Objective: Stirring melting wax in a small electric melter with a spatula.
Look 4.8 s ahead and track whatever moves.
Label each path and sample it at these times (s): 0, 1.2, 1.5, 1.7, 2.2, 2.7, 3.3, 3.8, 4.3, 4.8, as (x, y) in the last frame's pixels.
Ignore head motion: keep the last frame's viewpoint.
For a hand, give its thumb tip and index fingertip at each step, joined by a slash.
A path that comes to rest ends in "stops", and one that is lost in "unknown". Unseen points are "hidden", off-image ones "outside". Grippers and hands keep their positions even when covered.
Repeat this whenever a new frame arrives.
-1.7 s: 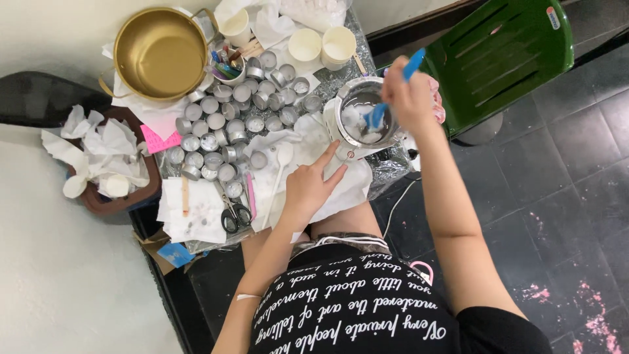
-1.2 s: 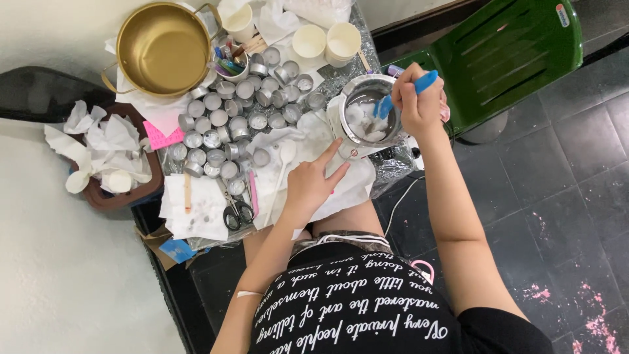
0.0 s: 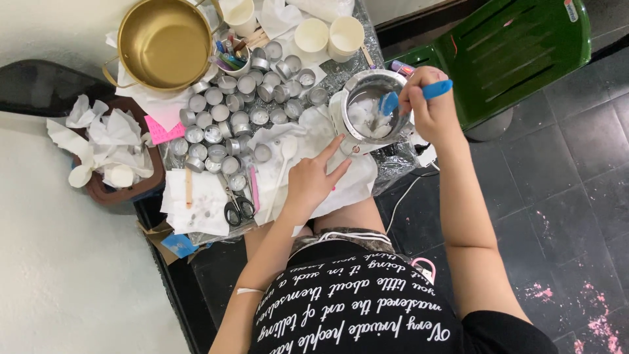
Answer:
blue spatula: (415, 95) (394, 104) (407, 95) (423, 91) (428, 116) (407, 109) (413, 101) (402, 113) (406, 97) (422, 100)
right hand: (413, 81)/(413, 92) (394, 94)/(391, 102) (405, 87)/(400, 94) (424, 81)/(418, 83) (425, 103)/(418, 112) (400, 94)/(401, 93) (406, 89)/(419, 96) (401, 105)/(407, 108) (405, 81)/(411, 87) (423, 87)/(429, 92)

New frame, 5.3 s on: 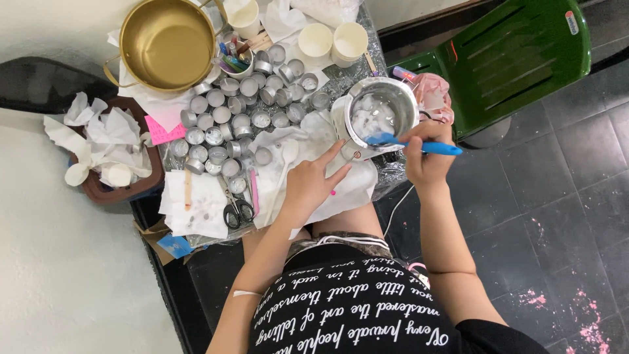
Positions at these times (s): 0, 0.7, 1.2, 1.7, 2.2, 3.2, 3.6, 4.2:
blue spatula: (413, 146) (431, 125) (429, 95) (433, 122) (442, 107) (428, 103) (410, 101) (432, 99)
right hand: (413, 134)/(417, 133) (434, 122)/(443, 111) (427, 86)/(429, 82) (463, 113)/(459, 112) (449, 96)/(451, 97) (431, 92)/(434, 93) (406, 97)/(410, 98) (436, 88)/(434, 90)

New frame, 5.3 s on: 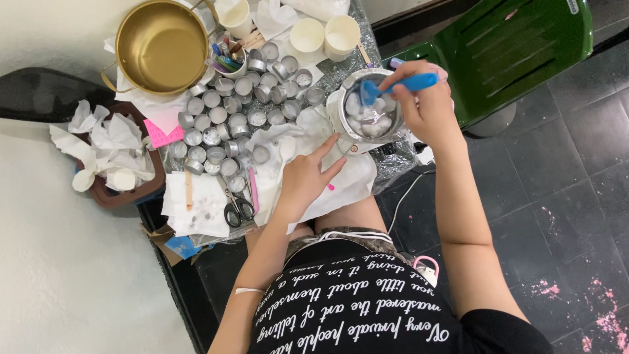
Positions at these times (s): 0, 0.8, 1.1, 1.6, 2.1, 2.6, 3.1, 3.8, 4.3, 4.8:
blue spatula: (397, 87) (406, 93) (431, 96) (393, 85) (397, 82) (394, 95) (415, 87) (436, 120) (443, 115) (422, 114)
right hand: (397, 79)/(397, 77) (407, 84)/(412, 81) (439, 71)/(439, 83) (400, 70)/(398, 74) (406, 74)/(400, 77) (385, 104)/(392, 97) (409, 63)/(413, 71) (461, 97)/(453, 104) (477, 102)/(466, 104) (433, 107)/(437, 108)

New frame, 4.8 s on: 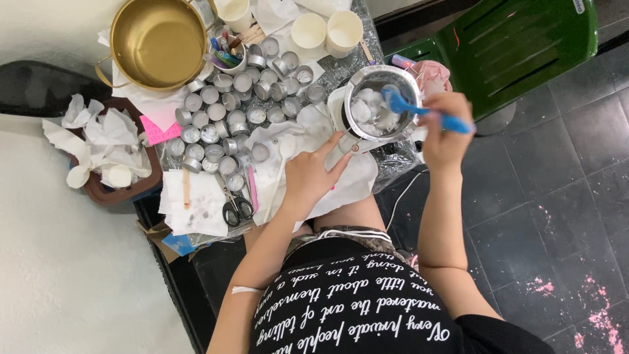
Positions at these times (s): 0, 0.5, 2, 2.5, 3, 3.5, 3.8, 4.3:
blue spatula: (427, 113) (427, 127) (423, 81) (393, 79) (423, 114) (428, 120) (401, 122) (404, 114)
right hand: (438, 107)/(442, 107) (423, 137)/(427, 133) (427, 58)/(433, 59) (399, 62)/(399, 62) (444, 123)/(436, 115) (464, 130)/(445, 121) (408, 129)/(403, 125) (427, 127)/(412, 119)

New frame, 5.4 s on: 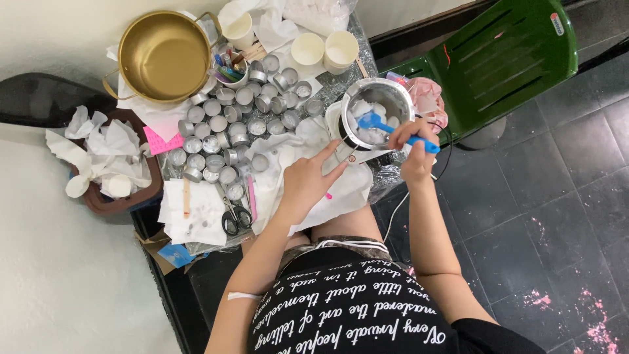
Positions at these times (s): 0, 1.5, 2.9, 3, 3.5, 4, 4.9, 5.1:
blue spatula: (397, 133) (439, 137) (421, 123) (412, 126) (405, 127) (420, 119) (405, 118) (399, 131)
right hand: (422, 140)/(406, 137) (490, 145)/(459, 138) (457, 137)/(436, 126) (446, 137)/(425, 127) (443, 136)/(421, 128) (461, 124)/(436, 119) (415, 115)/(417, 115) (404, 137)/(409, 136)

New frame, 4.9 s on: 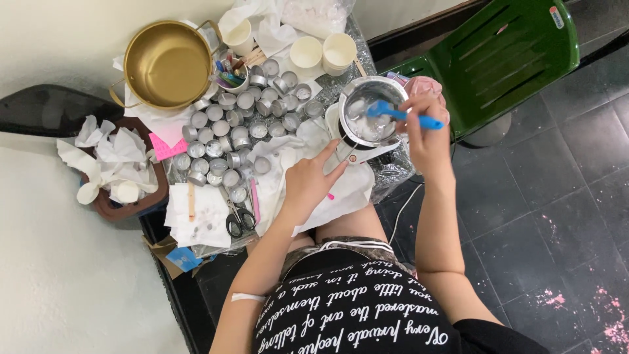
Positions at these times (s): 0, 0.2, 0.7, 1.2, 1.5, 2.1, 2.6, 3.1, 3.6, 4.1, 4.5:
blue spatula: (403, 116) (397, 129) (403, 133) (403, 128) (411, 130) (401, 135) (401, 136) (413, 131) (420, 120) (419, 95) (413, 105)
right hand: (413, 112)/(415, 113) (402, 135)/(408, 134) (411, 137)/(413, 138) (413, 141)/(413, 136) (424, 140)/(422, 134) (417, 137)/(408, 157) (412, 126)/(411, 153) (440, 126)/(429, 136) (439, 115)/(433, 115) (460, 73)/(444, 81) (451, 81)/(440, 93)

